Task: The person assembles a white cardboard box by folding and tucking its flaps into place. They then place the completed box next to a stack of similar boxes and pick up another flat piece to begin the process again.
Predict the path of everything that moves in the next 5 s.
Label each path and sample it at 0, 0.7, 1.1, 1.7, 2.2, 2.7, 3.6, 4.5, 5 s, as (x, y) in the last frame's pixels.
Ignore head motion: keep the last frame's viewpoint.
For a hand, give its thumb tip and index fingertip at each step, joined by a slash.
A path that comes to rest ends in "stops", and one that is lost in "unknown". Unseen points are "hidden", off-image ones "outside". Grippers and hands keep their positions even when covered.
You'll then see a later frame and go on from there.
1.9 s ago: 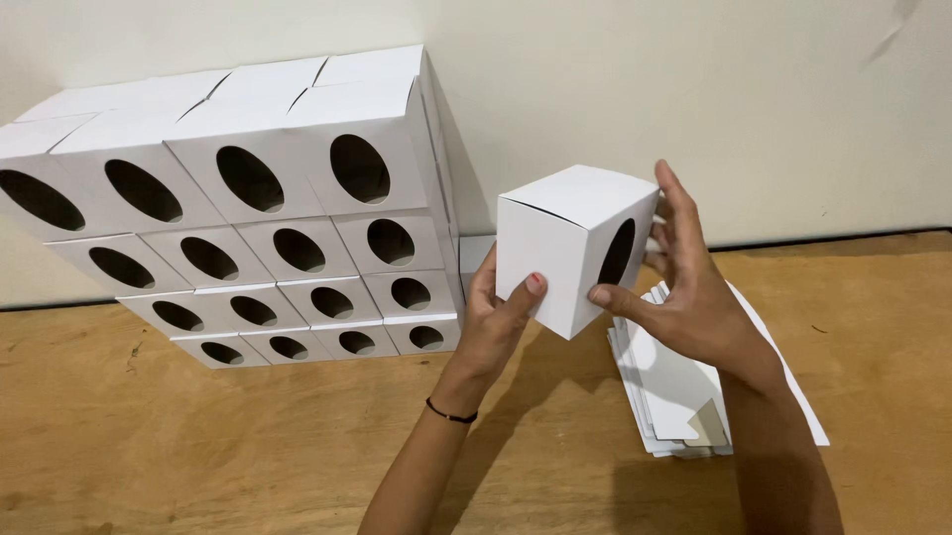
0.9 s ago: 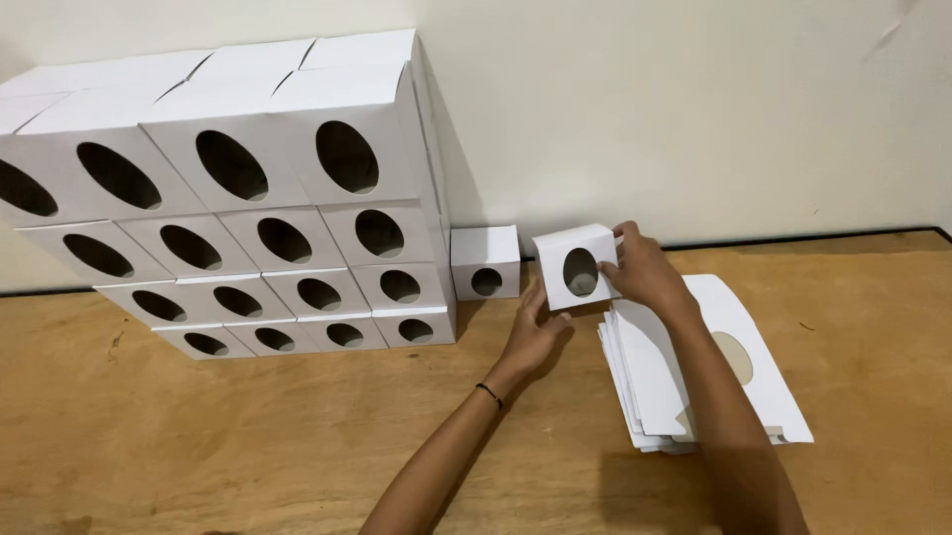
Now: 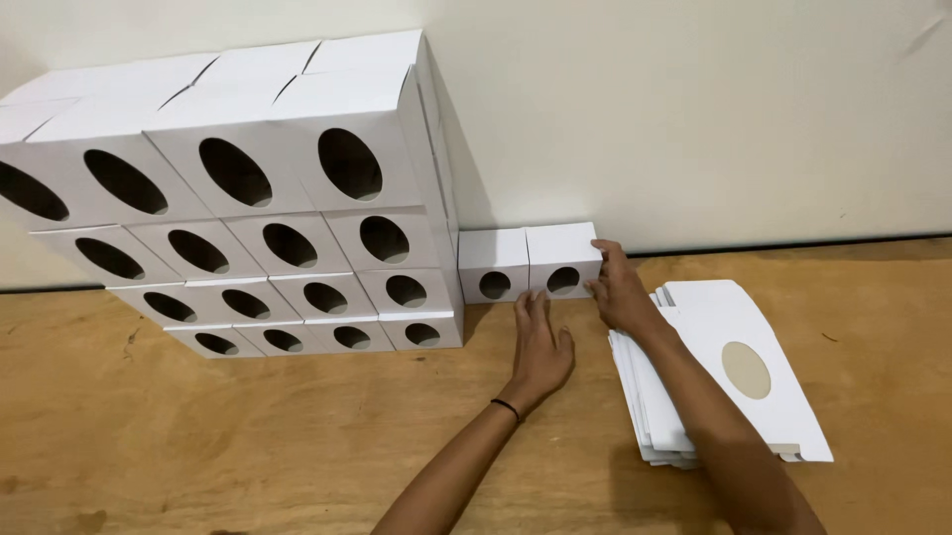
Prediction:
left hand: (563, 331)/(545, 291) (565, 336)/(546, 292) (569, 337)/(560, 306) (564, 335)/(537, 305) (557, 333)/(526, 289) (552, 330)/(523, 287) (544, 326)/(524, 290) (544, 325)/(529, 300) (546, 325)/(527, 288)

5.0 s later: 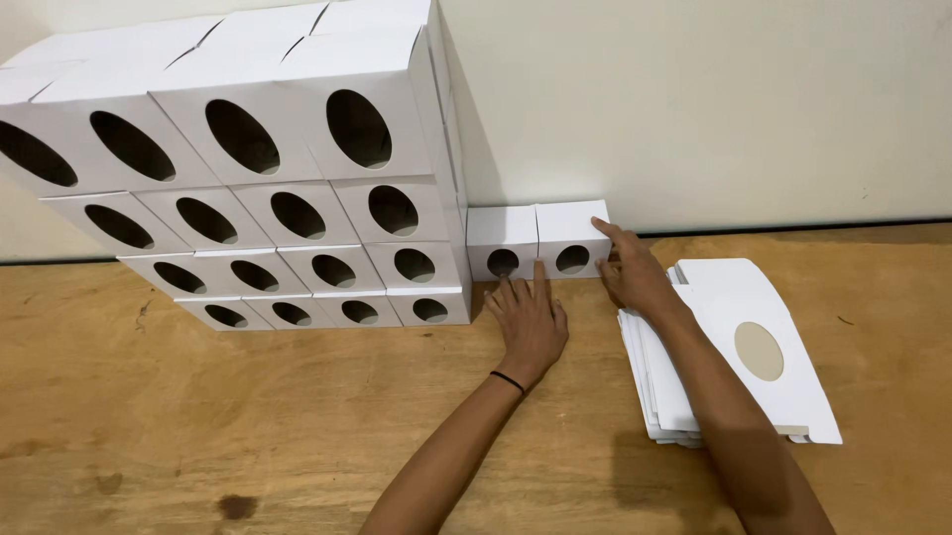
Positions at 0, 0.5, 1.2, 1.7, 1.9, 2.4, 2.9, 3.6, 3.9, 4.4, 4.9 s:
white cardboard box blank: (733, 351) (733, 351) (733, 351) (765, 350) (767, 347) (762, 346) (743, 348) (604, 359) (608, 426) (627, 413) (594, 359)
left hand: (554, 304)/(536, 266) (555, 304)/(538, 269) (638, 346)/(648, 313) (690, 389)/(705, 349) (701, 410)/(709, 360) (693, 411)/(684, 339) (658, 363)/(664, 383) (569, 469)/(601, 407) (569, 506)/(599, 426) (559, 416)/(545, 350) (534, 379)/(537, 340)
right hand: (599, 266)/(593, 224) (600, 269)/(594, 219) (665, 306)/(682, 252) (779, 373)/(827, 347) (780, 370)/(806, 351) (807, 357)/(832, 344) (813, 372)/(804, 361) (563, 483)/(616, 358) (587, 525)/(604, 375) (678, 478)/(597, 395) (649, 358)/(586, 359)

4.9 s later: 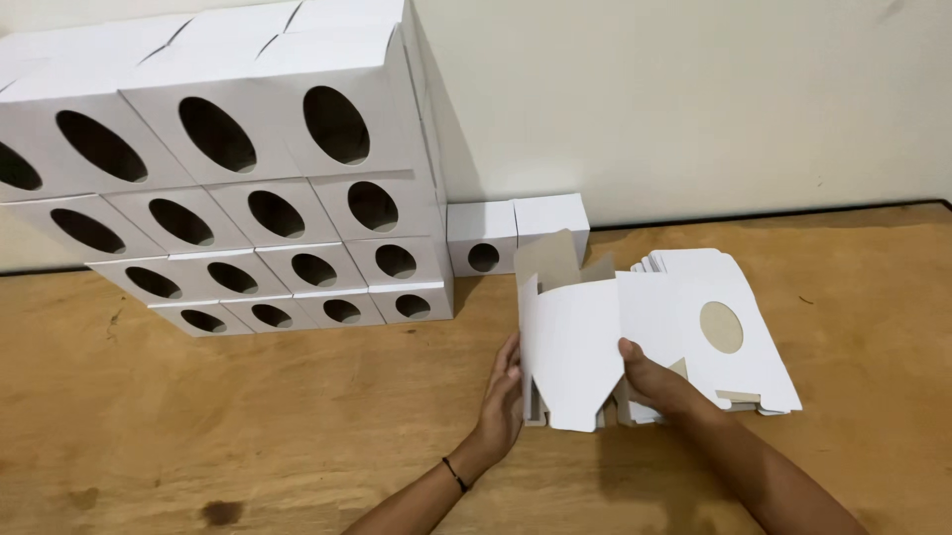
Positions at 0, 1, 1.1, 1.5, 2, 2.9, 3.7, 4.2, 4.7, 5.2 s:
white cardboard box blank: (571, 342) (573, 352) (575, 360) (585, 362) (583, 356) (553, 337) (549, 319) (549, 307) stops
left hand: (516, 367)/(518, 331) (503, 353)/(535, 351) (494, 350)/(527, 352) (495, 354)/(532, 372) (507, 356)/(527, 382) (479, 342)/(499, 365) (487, 346)/(506, 368) (488, 345)/(505, 367) (488, 348)/(502, 373) (482, 346)/(497, 374)
right hand: (624, 341)/(566, 347) (596, 315)/(593, 332) (593, 321)/(592, 341) (614, 295)/(619, 337) (620, 292)/(621, 328) (618, 299)/(626, 349) (625, 303)/(624, 345) stops

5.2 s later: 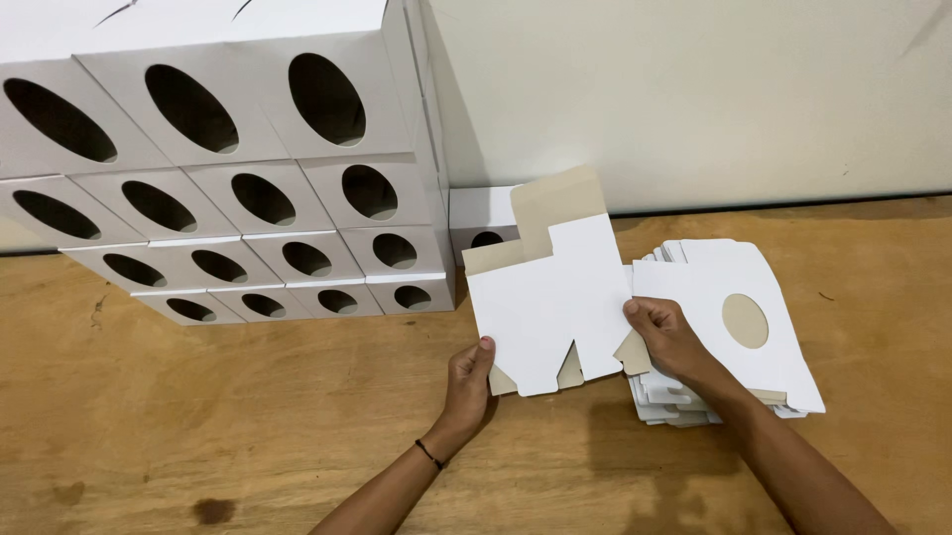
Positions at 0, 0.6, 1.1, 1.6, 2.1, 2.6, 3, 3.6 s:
white cardboard box blank: (552, 294) (554, 280) (573, 292) (565, 309) (571, 326) (677, 181) (665, 168) (618, 220)
left hand: (483, 340)/(499, 369) (492, 336)/(490, 338) (561, 379)/(503, 303) (546, 303)/(558, 312) (605, 332)/(559, 295) (693, 338)/(607, 175) (577, 255)/(582, 215) (630, 310)/(547, 255)
right hand: (633, 300)/(630, 333) (631, 301)/(632, 338) (631, 331)/(629, 333) (652, 420)/(601, 313) (608, 410)/(611, 295) (626, 250)/(645, 228) (634, 223)/(637, 242) (663, 188)/(649, 285)

